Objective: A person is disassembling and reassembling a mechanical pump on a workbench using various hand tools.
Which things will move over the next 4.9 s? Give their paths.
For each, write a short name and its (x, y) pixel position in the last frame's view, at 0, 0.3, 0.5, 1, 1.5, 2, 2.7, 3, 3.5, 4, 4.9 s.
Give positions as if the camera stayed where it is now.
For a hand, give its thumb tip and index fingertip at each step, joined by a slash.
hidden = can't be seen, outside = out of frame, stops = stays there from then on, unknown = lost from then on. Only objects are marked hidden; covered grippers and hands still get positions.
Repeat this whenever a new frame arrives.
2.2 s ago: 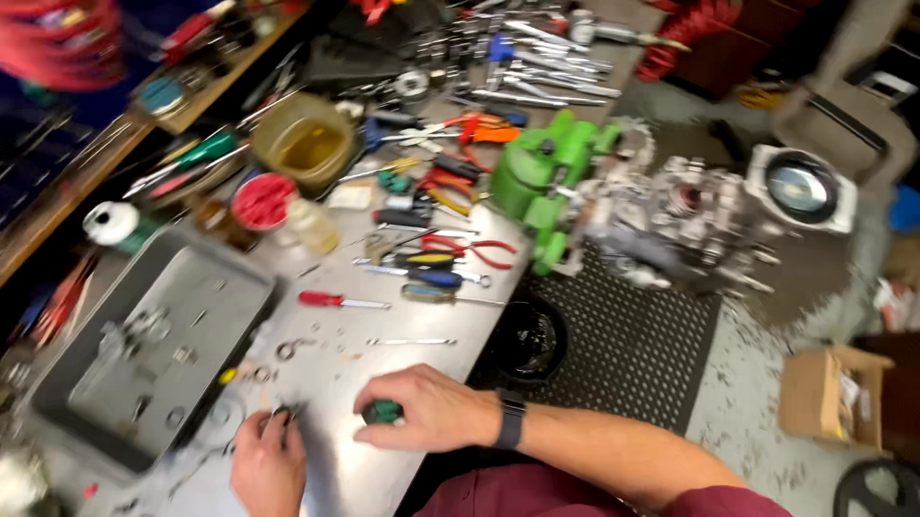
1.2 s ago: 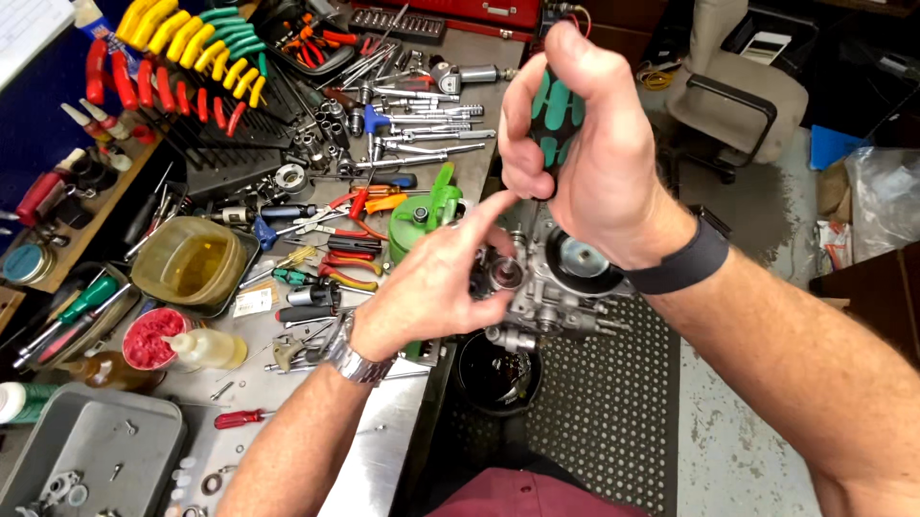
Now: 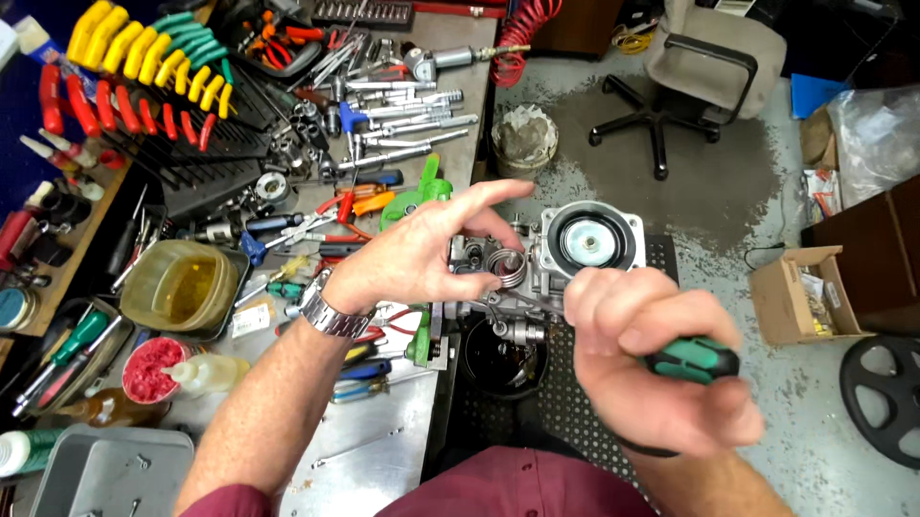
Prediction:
green and black screwdriver: (668, 353) (606, 423) (551, 432) (540, 369) (600, 411) (614, 424) (372, 489) outside outside stops
metal coil spring: (507, 266) (507, 268) (504, 271) (505, 272) (503, 253) (435, 221) outside outside outside stops
green rag: hidden hidden hidden hidden hidden hidden hidden hidden hidden outside (591, 425)
left hand: (494, 286)/(529, 186) (494, 285)/(522, 196) (495, 288)/(522, 201) (488, 297)/(537, 205) (496, 286)/(515, 191) (458, 256)/(395, 162) outside outside outside outside (317, 390)/(323, 382)
right hand: (751, 400)/(633, 361) outside/(652, 449) (535, 516)/(561, 456) (539, 390)/(540, 377) (605, 444)/(614, 427) (642, 456)/(647, 398) (373, 512)/(373, 494) outside (496, 501)/(528, 483) outside/(575, 505) (586, 382)/(605, 394)

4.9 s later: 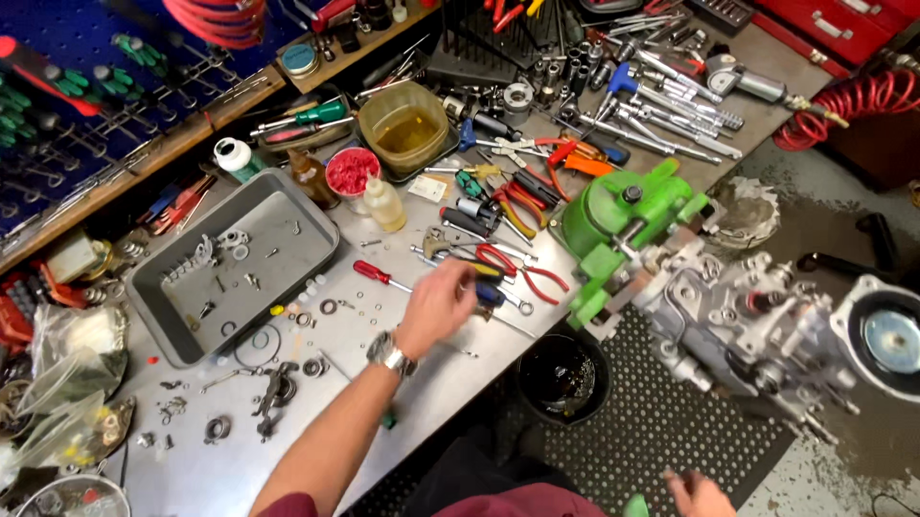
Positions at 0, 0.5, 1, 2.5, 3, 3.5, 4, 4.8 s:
black hex key handle: hidden hidden (708, 129) outside outside outside outside outside
copper-colored hex key: hidden hidden hidden outside outside (907, 261) (845, 266) (821, 273)
left hand: (477, 287)/(482, 285) (548, 192)/(543, 190) (681, 139)/(678, 124) (878, 225)/(893, 217) (913, 219)/outside (901, 245)/outside (820, 259)/(831, 246) (796, 249)/(826, 258)
right hand: (664, 470)/(672, 494) (753, 451)/(767, 442) outside outside outside outside (885, 318)/(917, 282) (919, 368)/outside

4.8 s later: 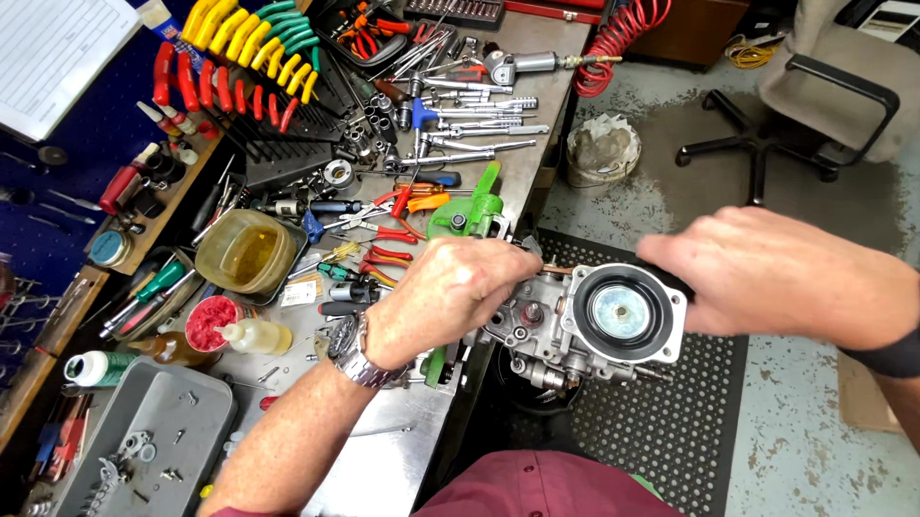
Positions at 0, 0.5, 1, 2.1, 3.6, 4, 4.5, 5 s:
black hex key handle: (664, 270) (639, 248) (559, 168) (489, 303) (461, 399) (416, 418) (383, 410) (401, 444)
copper-colored hex key: (553, 269) (569, 260) (540, 220) hidden (505, 325) hidden hidden hidden
left hand: (509, 271)/(533, 267) (505, 273)/(532, 265) (511, 272)/(530, 258) (488, 336)/(471, 311) (520, 297)/(515, 301) (505, 347)/(500, 350) (503, 334)/(479, 343) (498, 334)/(496, 335)
right hand: (667, 301)/(675, 274) (646, 206)/(671, 240) (524, 153)/(552, 145) (742, 162)/(751, 108) (460, 387)/(439, 377) (414, 408)/(413, 389) (380, 396)/(371, 361) (414, 390)/(392, 394)

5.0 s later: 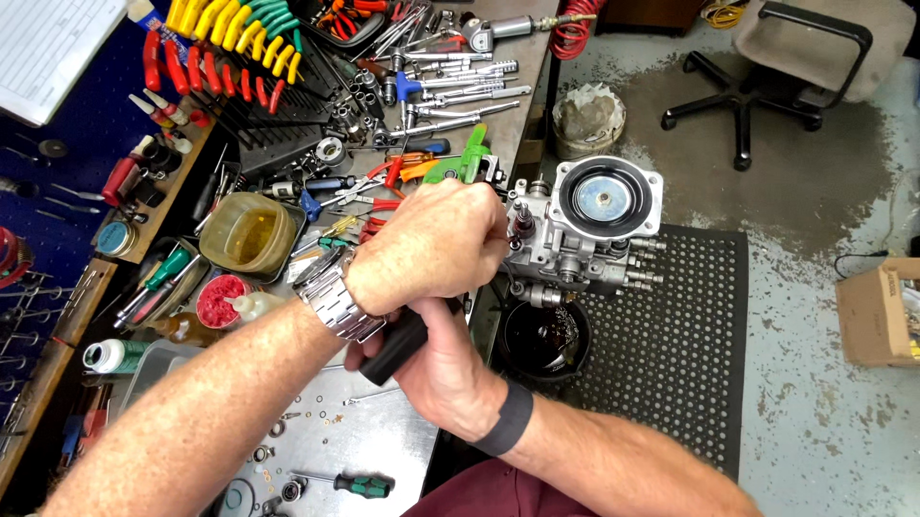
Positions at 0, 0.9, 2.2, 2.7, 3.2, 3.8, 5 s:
black hex key handle: (402, 342) (625, 286) hidden (370, 187) (443, 255) (593, 392) (630, 378)
copper-colored hex key: hidden (551, 254) (498, 233) hidden hidden (548, 297) hidden
left hand: (487, 244)/(486, 250) (506, 272)/(503, 252) (436, 256)/(442, 247) (377, 208)/(363, 176) (396, 237)/(403, 223) (548, 260)/(535, 312) (621, 261)/(601, 298)
right hand: (410, 287)/(391, 303) (612, 307)/(669, 291) (295, 361)/(310, 328) (251, 466)/(264, 452) unknown

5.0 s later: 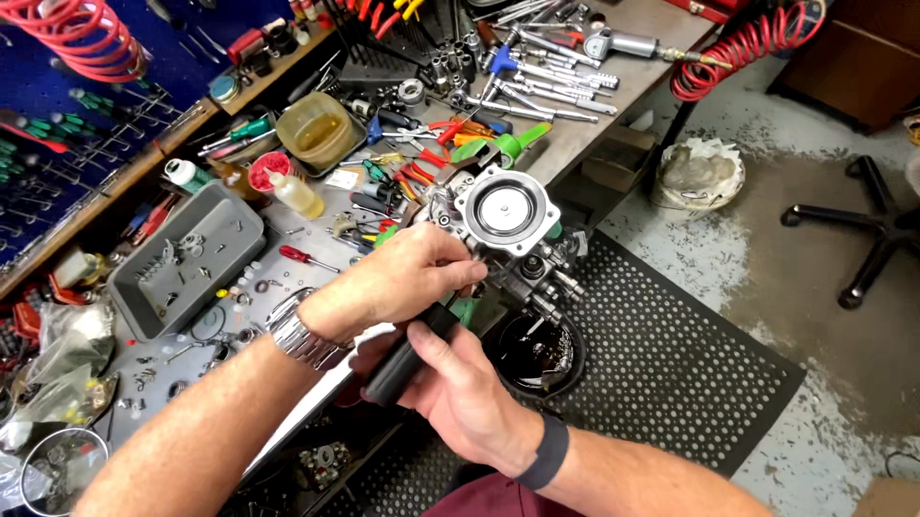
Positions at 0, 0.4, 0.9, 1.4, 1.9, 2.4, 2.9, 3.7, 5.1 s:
black hex key handle: (410, 355) (398, 359) (410, 389) (623, 278) (630, 283) (679, 261) (685, 242) (716, 259) (584, 131)
copper-colored hex key: hidden hidden hidden (566, 267) (577, 270) (618, 315) (669, 322) (675, 289) hidden
left hand: (484, 272)/(456, 295) (482, 267)/(455, 293) (483, 274)/(462, 295) (539, 256)/(557, 287) (549, 259)/(566, 266) (564, 325)/(581, 335) (625, 335)/(613, 349) (650, 289)/(645, 303) (627, 156)/(579, 89)
right hand: (409, 328)/(378, 334) (395, 333)/(376, 326) (407, 327)/(396, 360) (603, 314)/(639, 294) (623, 314)/(616, 273) (670, 234)/(645, 248) (705, 198)/(659, 209) (721, 234)/(682, 178) (584, 170)/(572, 108)

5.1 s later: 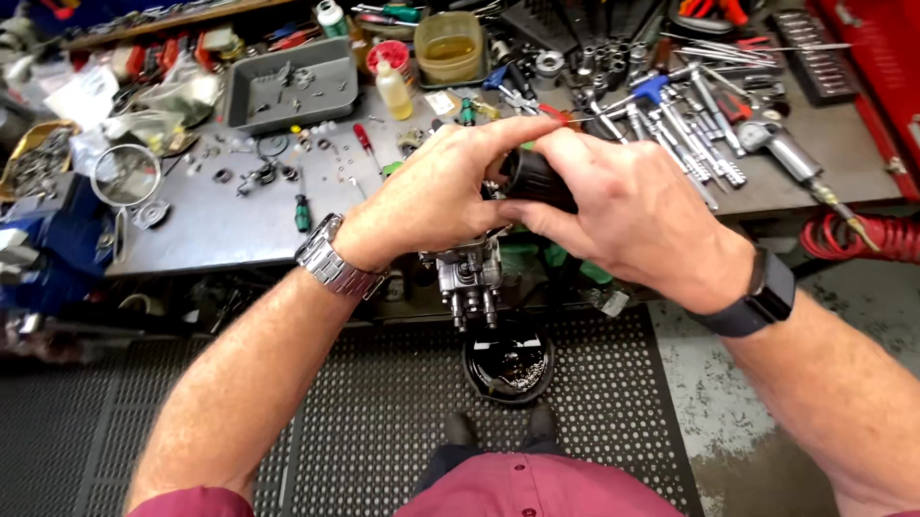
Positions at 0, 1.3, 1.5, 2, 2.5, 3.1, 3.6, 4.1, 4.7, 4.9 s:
black hex key handle: (539, 180) (500, 202) (501, 199) (501, 212) (505, 201) (512, 183) (517, 208) (520, 183) stops
left hand: (551, 225)/(557, 141) (574, 270)/(649, 167) (579, 261)/(629, 190) (579, 236)/(611, 165) (588, 172)/(555, 85) (500, 215)/(501, 194) (508, 225)/(505, 218) (512, 217)/(514, 211) (504, 198)/(500, 193) (488, 172)/(498, 139)
right hand: (516, 212)/(542, 154) (495, 191)/(521, 165) (476, 191)/(518, 146) (481, 192)/(518, 183) (469, 199)/(480, 159) (550, 229)/(490, 92) (560, 166)/(464, 139) (550, 220)/(534, 159) (532, 201)/(468, 160) (476, 144)/(469, 89)

